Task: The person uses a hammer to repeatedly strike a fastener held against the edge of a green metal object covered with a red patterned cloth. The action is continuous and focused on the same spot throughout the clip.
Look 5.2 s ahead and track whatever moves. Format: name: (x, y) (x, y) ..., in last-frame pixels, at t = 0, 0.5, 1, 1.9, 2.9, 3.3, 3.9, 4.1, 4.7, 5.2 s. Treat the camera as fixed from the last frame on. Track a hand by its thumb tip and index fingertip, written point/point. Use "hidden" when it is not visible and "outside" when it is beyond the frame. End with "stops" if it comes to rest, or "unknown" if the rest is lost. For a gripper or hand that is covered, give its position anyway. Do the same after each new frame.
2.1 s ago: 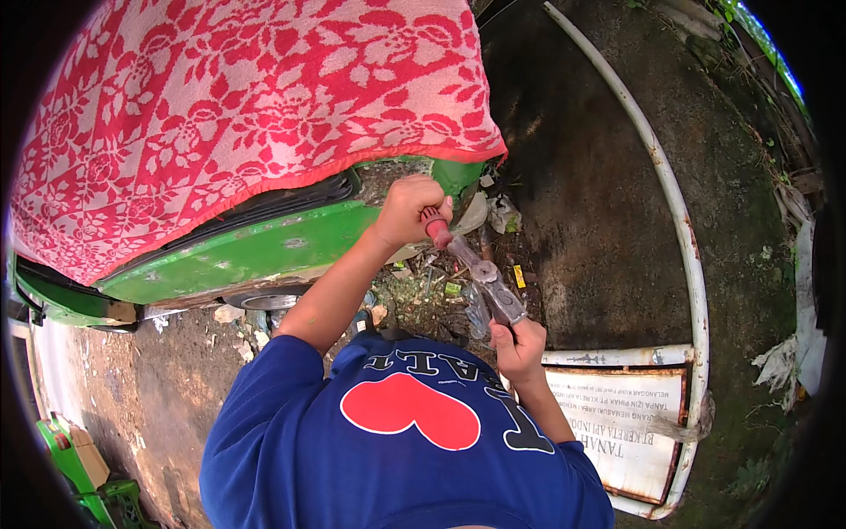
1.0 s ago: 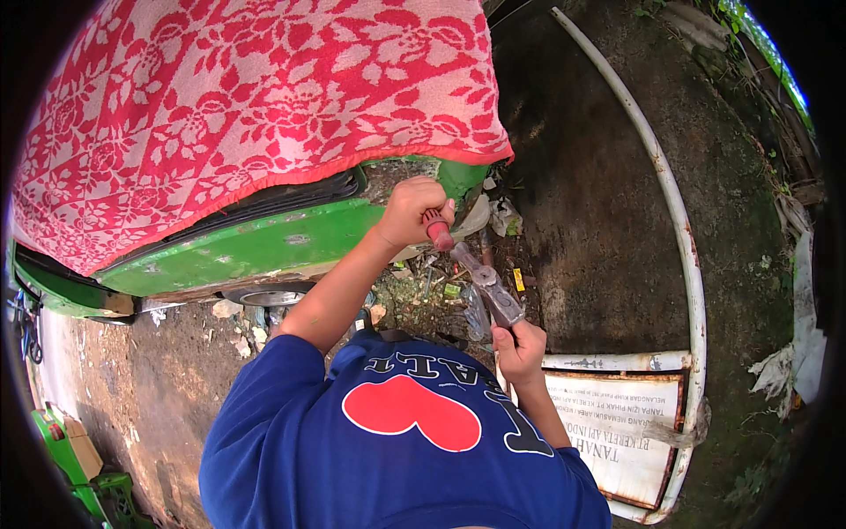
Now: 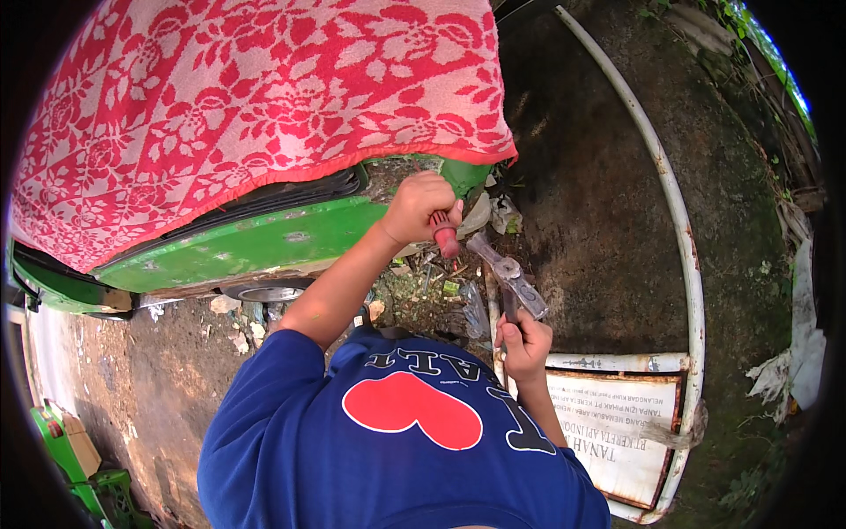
metal hammer with dark grip: (509, 283) (512, 281) (476, 308) (558, 285) (593, 278) (572, 271) (572, 321) (550, 299) (594, 332) (590, 305)
red-handled chisel tool: (443, 233) (443, 237) (450, 227) (470, 206) (459, 236) (450, 240) (480, 231) (479, 225) (480, 219) (491, 209)
left hand: (458, 208)/(437, 208) (458, 208)/(434, 211) (461, 201)/(441, 205) (476, 193)/(462, 197) (466, 209)/(446, 214) (463, 208)/(441, 214) (478, 214)/(468, 211) (478, 212)/(473, 209) (485, 204)/(468, 205) (483, 204)/(480, 198)
right hand: (505, 322)/(501, 326) (507, 319)/(501, 323) (489, 332)/(494, 325) (535, 315)/(517, 313) (561, 312)/(540, 308) (548, 304)/(530, 305) (538, 337)/(519, 327) (535, 330)/(514, 328) (543, 332)/(516, 330) (554, 323)/(526, 320)

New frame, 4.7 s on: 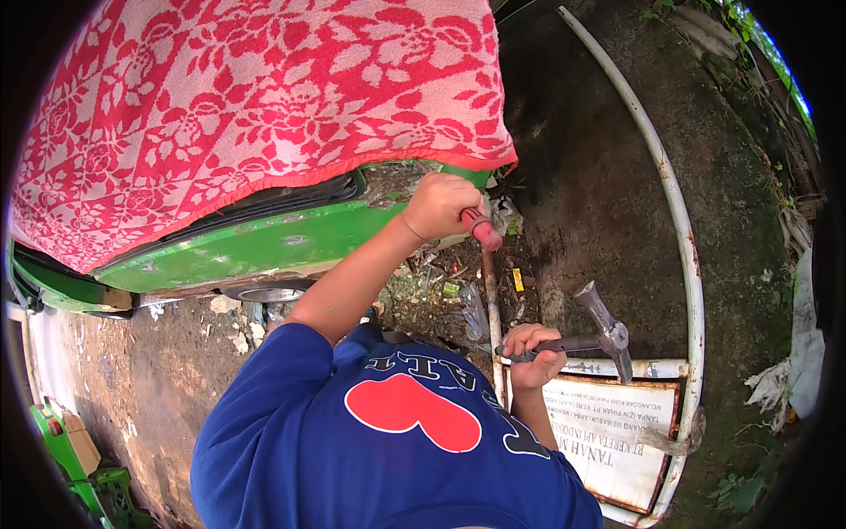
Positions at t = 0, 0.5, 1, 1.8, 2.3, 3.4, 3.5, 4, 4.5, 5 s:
metal hammer with dark grip: (592, 343) (589, 315) (596, 293) (611, 290) (567, 255) (549, 271) (549, 272) (534, 293) (529, 282) (541, 269)
red-handled chisel tool: (478, 226) (490, 216) (496, 212) (503, 207) (493, 199) (431, 247) (433, 247) (459, 227) (470, 220) (482, 206)
left hand: (484, 211)/(467, 212) (482, 210)/(479, 205) (488, 206)/(482, 200) (492, 202)/(486, 195) (488, 196)/(481, 193) (451, 208)/(430, 218) (451, 207)/(429, 217) (468, 197)/(448, 206) (479, 199)/(459, 205) (480, 206)/(478, 200)
right hand: (540, 342)/(514, 338) (552, 333)/(524, 329) (555, 316)/(531, 317) (576, 314)/(550, 312) (557, 293)/(536, 302) (536, 301)/(518, 315) (536, 302)/(517, 316) (529, 335)/(516, 326) (522, 332)/(512, 327) (534, 318)/(524, 318)

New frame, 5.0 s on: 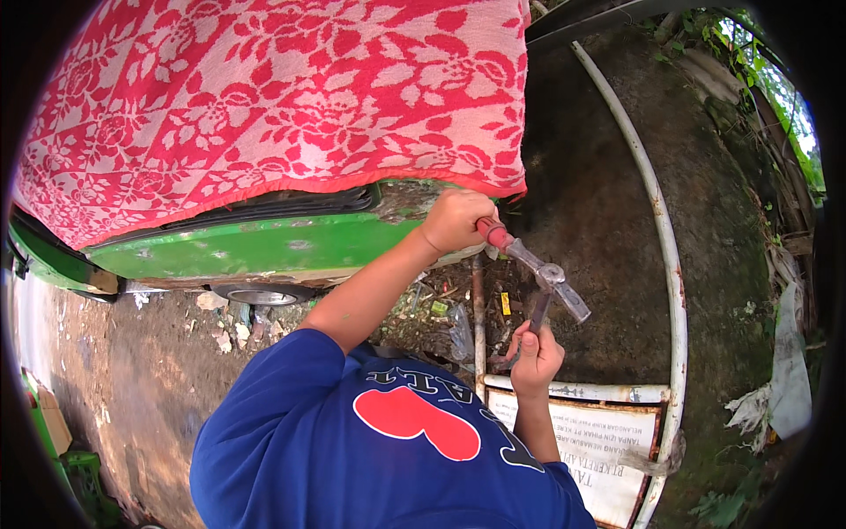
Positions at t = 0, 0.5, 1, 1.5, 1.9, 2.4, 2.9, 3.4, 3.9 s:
metal hammer with dark grip: (545, 294) (556, 276) (572, 282) (577, 278) (592, 290) (570, 295) (568, 296) stops
red-handled chisel tool: (493, 231) (504, 214) (518, 225) (520, 225) (474, 264) (458, 262) (459, 260) (461, 258) (464, 253)
left hand: (490, 231)/(491, 225) (497, 219)/(494, 213) (504, 222)/(501, 218) (504, 219)/(498, 214) (480, 242)/(466, 243) (471, 233)/(450, 237) (473, 232)/(452, 234) stops
right hand: (536, 338)/(524, 337) (546, 317)/(534, 317) (555, 317)/(539, 320) (553, 316)/(536, 321) (565, 321)/(546, 324) (551, 325)/(533, 329) (550, 326)/(529, 333) (546, 324)/(527, 329) (544, 339)/(538, 320)

